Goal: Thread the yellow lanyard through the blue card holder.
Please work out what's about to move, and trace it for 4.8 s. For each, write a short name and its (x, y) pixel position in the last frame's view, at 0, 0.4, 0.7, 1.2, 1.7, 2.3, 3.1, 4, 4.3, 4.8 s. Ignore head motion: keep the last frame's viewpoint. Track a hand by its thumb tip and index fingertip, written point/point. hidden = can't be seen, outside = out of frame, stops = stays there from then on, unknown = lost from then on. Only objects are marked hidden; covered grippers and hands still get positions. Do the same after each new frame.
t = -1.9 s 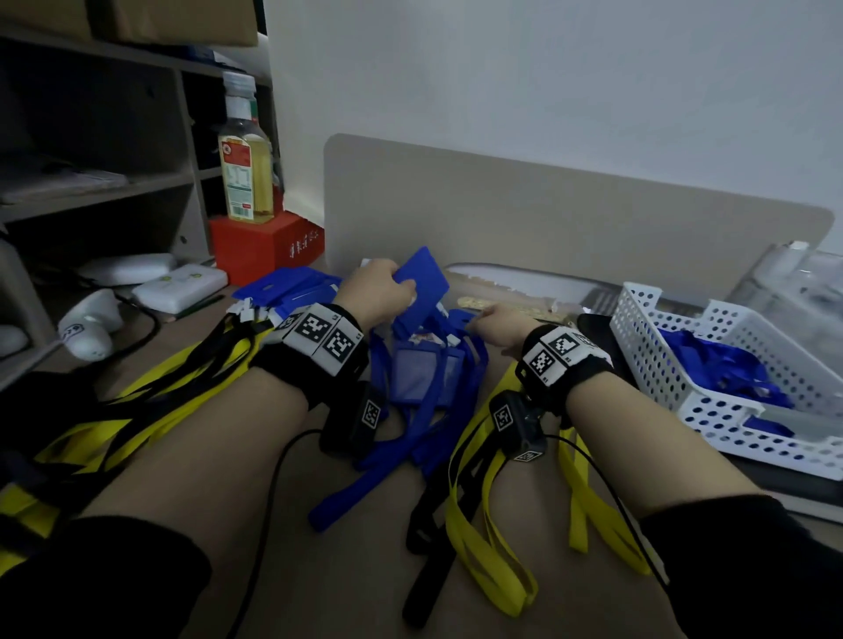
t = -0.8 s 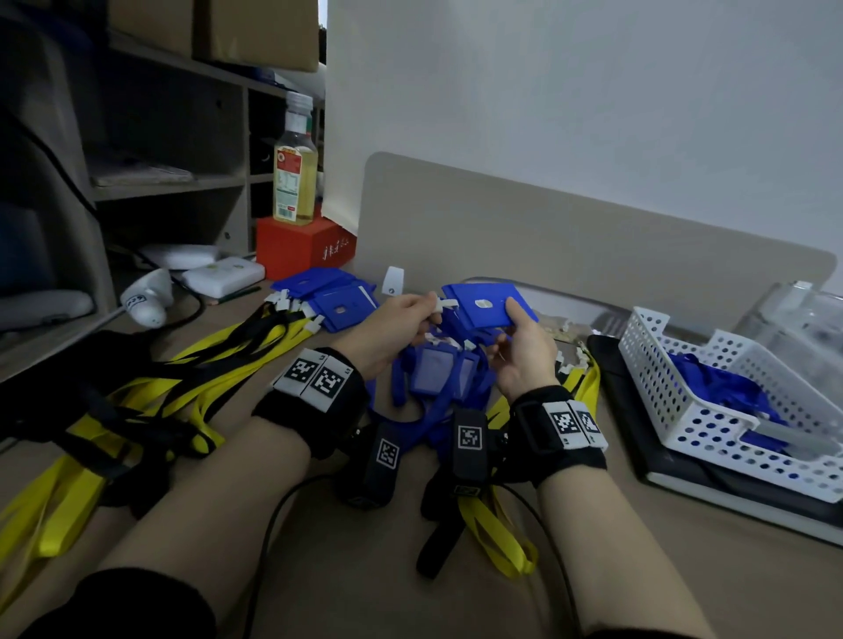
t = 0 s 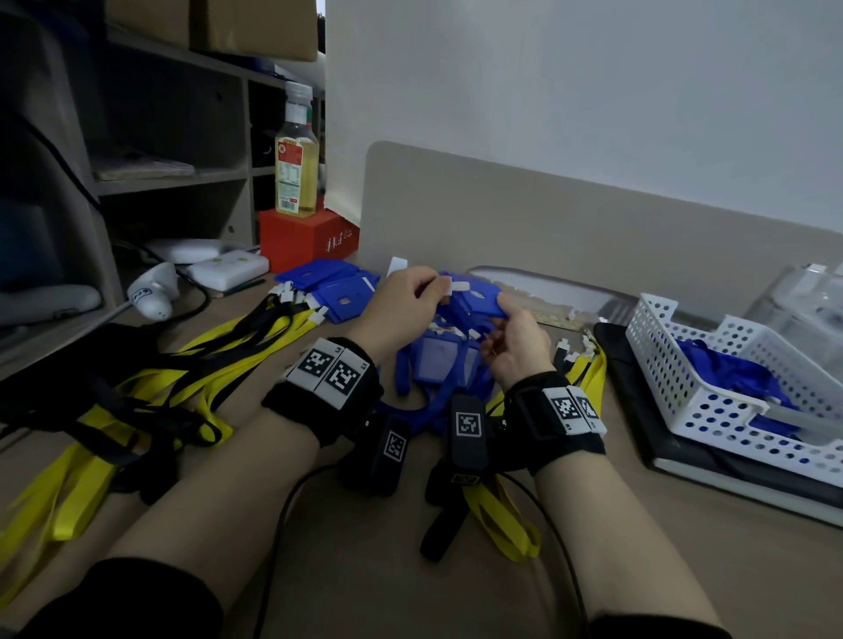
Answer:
blue card holder: (472, 300) (489, 293) (463, 291) (418, 245) (391, 256) hidden hidden (569, 300) (576, 308) (584, 314)
blue lanyard: (441, 329) (450, 319) (439, 328) (419, 324) (474, 283) (508, 303) (463, 314) (677, 352) (666, 363) (639, 390)
left hand: (445, 272)/(446, 300) (436, 259)/(439, 293) (454, 274)/(457, 305) (412, 235)/(427, 262) (379, 244)/(396, 265) (427, 299)/(425, 321) (426, 276)/(423, 297) (571, 305)/(575, 305) (578, 312)/(582, 312) (580, 318)/(587, 317)
right hand: (493, 300)/(493, 310) (512, 292)/(501, 305) (489, 283)/(475, 301) (447, 275)/(397, 328) (532, 268)/(530, 297) (562, 273)/(543, 281) (457, 299)/(457, 319) (721, 347)/(712, 350) (686, 349)/(720, 361) (640, 370)/(675, 338)

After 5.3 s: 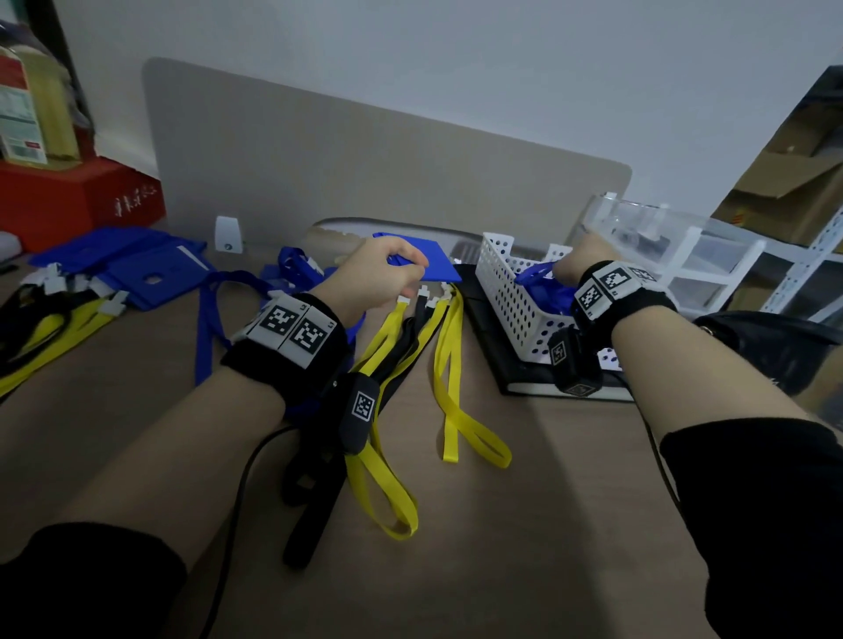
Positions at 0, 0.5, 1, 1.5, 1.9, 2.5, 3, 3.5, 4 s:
blue card holder: (424, 258) (415, 258) (425, 268) (429, 268) (406, 260) (361, 259) (346, 273) (350, 303) (358, 319)
blue lanyard: (540, 279) (507, 312) (504, 316) (543, 285) (536, 287) hidden hidden hidden hidden
yellow lanyard: (371, 455) (371, 455) (371, 455) (371, 455) (371, 455) (371, 455) (360, 414) (361, 411) (363, 426)
left hand: (419, 262)/(428, 258) (407, 263)/(415, 258) (416, 267)/(426, 265) (419, 269)/(429, 266) (391, 263)/(393, 229) (343, 242)/(345, 226) (345, 244)/(342, 254) (353, 249)/(366, 254) (376, 267)/(375, 273)
right hand: (565, 266)/(571, 265) (489, 288)/(481, 281) (500, 299)/(501, 296) (546, 249)/(552, 251) (533, 228)/(534, 216) (396, 291)/(417, 284) (395, 289)/(412, 290) (409, 256)/(407, 259) (396, 251)/(401, 255)

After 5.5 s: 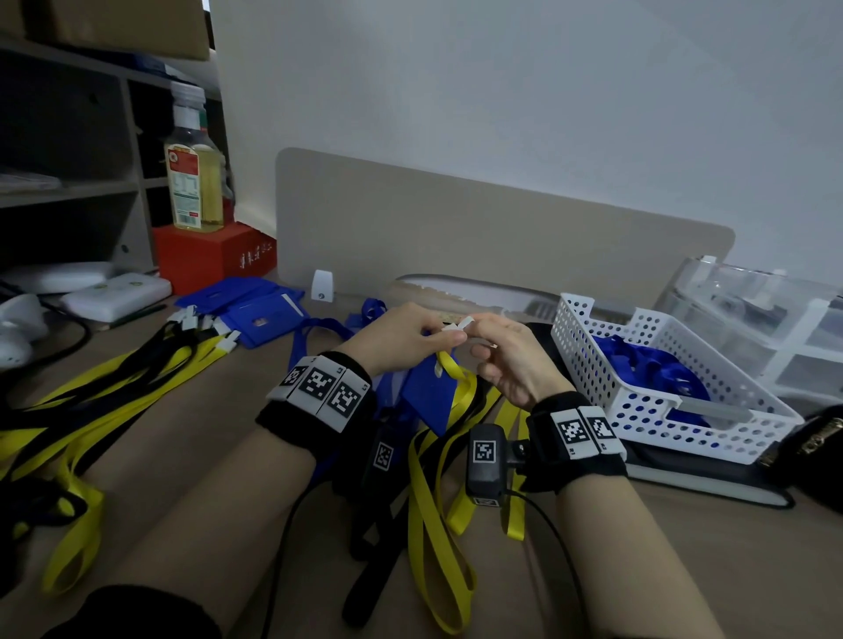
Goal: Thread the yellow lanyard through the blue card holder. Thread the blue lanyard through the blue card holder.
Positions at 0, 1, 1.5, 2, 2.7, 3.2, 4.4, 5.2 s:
blue card holder: (429, 389) (428, 333) (442, 318) (447, 314) (448, 314) (447, 312) (464, 297) (306, 292)
yellow lanyard: (432, 487) (432, 483) (430, 483) (430, 484) (429, 489) (432, 488) (405, 464) (137, 428)
left hand: (463, 331)/(428, 352) (432, 325)/(441, 298) (436, 309)/(457, 315) (432, 303)/(477, 297) (433, 298)/(458, 305) (445, 300)/(466, 304) (427, 312)/(426, 337) (186, 335)/(171, 363)
right hand: (464, 331)/(456, 327) (473, 320)/(483, 327) (471, 316)/(486, 322) (473, 316)/(489, 321) (466, 309)/(477, 319) (470, 301)/(460, 317) (471, 306)/(461, 313) (318, 298)/(312, 306)

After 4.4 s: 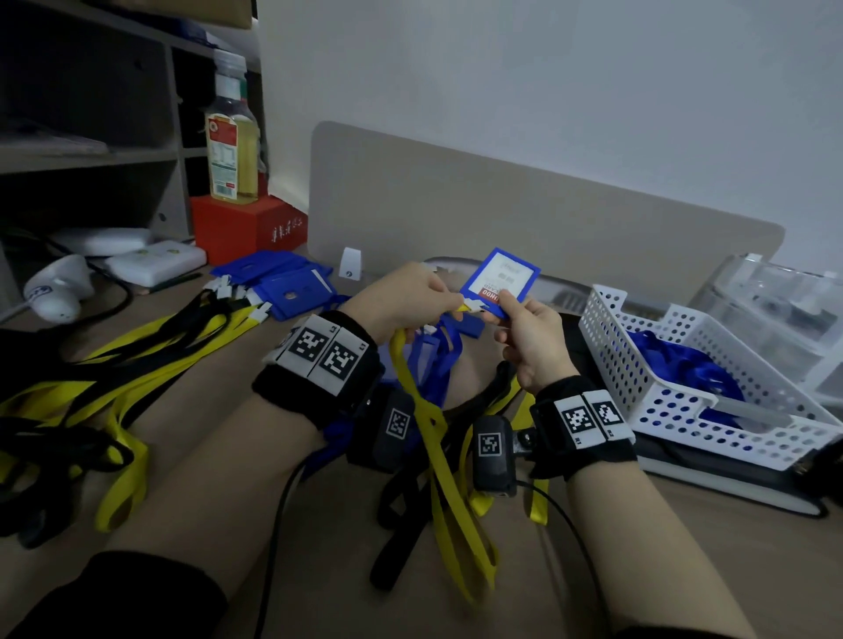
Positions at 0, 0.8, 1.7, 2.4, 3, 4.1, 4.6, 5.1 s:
blue card holder: (501, 281) (341, 268) (267, 260) stops
yellow lanyard: (435, 441) (172, 388) (82, 346) outside (96, 344) stops
blue card holder: hidden hidden hidden hidden (408, 361) (404, 318) (408, 293) (412, 277)
blue lanyard: hidden hidden hidden hidden (434, 373) (431, 368) (425, 362) (427, 353)
left hand: (461, 293)/(459, 319) (229, 302)/(214, 327) (77, 320)/(44, 332) (234, 298)/(215, 302) (430, 345)/(408, 343) (396, 304)/(397, 316) (410, 271)/(404, 287) (412, 257)/(407, 272)
right hand: (504, 291)/(494, 298) (351, 275)/(344, 282) (269, 269)/(272, 275) (327, 271)/(322, 279) (472, 319)/(467, 320) (446, 311)/(443, 303) (445, 280)/(434, 285) (455, 267)/(427, 266)

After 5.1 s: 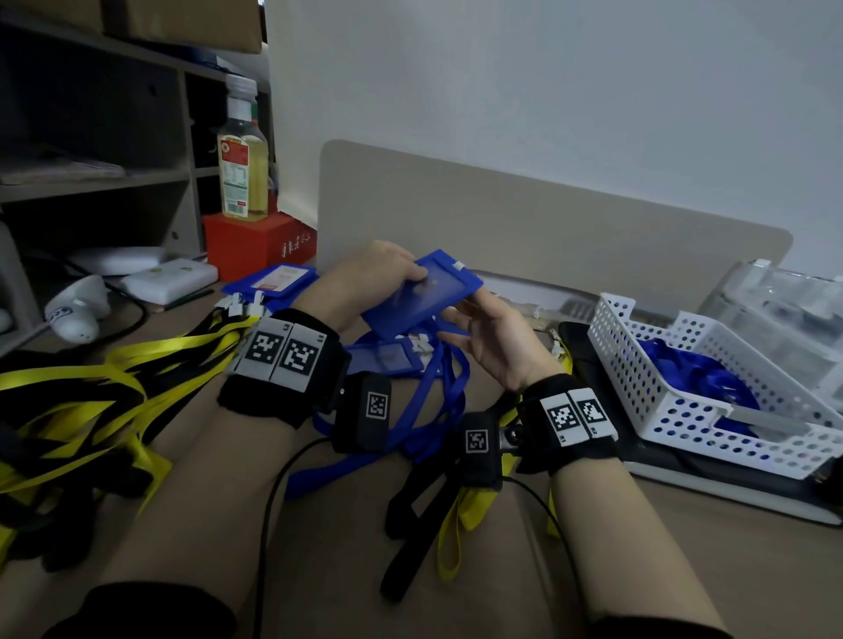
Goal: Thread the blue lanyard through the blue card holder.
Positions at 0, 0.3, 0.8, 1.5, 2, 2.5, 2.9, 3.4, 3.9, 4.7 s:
blue card holder: (424, 292) (431, 297) (422, 312) (424, 313) (438, 300) (428, 291) (437, 317) (399, 291) (400, 272) (402, 261)
blue lanyard: (441, 369) (436, 350) (439, 360) (437, 350) (439, 347) (457, 338) (454, 346) (467, 295) (446, 302) (439, 300)
left hand: (423, 273)/(419, 287) (430, 279)/(426, 298) (436, 278)/(427, 302) (435, 272)/(418, 282) (443, 262)/(426, 274) (422, 258)/(414, 265) (443, 258)/(446, 308) (411, 241)/(410, 296) (421, 236)/(429, 275) (418, 223)/(430, 263)
right hand: (466, 281)/(438, 280) (470, 283)/(464, 300) (468, 281)/(456, 299) (455, 283)/(462, 315) (469, 275)/(464, 299) (510, 275)/(497, 288) (521, 263)/(513, 261) (563, 282)/(560, 277) (470, 275)/(421, 294) (411, 330)/(410, 328)

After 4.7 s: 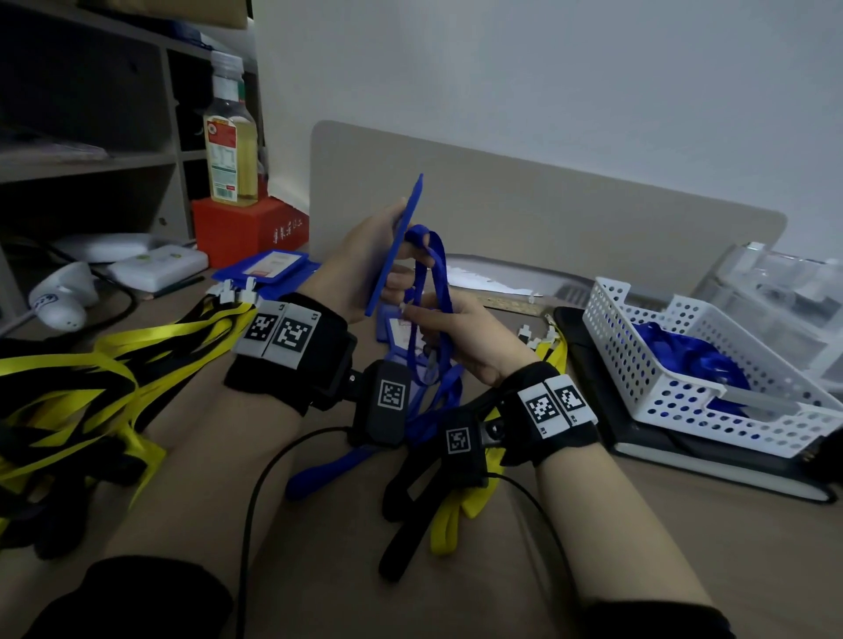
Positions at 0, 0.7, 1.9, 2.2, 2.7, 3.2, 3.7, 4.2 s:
blue card holder: (396, 244) (455, 280) (514, 337) (483, 329) (451, 323) (460, 333) (450, 351) (443, 346)
blue lanyard: (435, 283) (533, 271) (684, 351) stops
black lanyard: hidden (419, 470) (419, 470) (419, 470) (457, 428) (459, 407) (463, 428) (467, 417)
left hand: (413, 205)/(425, 246) (453, 239)/(462, 272) (525, 299)/(518, 317) (491, 295)/(489, 310) (459, 290)/(459, 299) (463, 299)/(470, 308) (462, 305)/(469, 319) (458, 301)/(464, 318)
right hand: (406, 315)/(405, 313) (550, 267)/(548, 273) (625, 289)/(614, 299) (540, 304)/(536, 313) (513, 325)/(527, 320) (503, 282)/(505, 282) (492, 297)/(487, 297) (483, 310)/(480, 300)

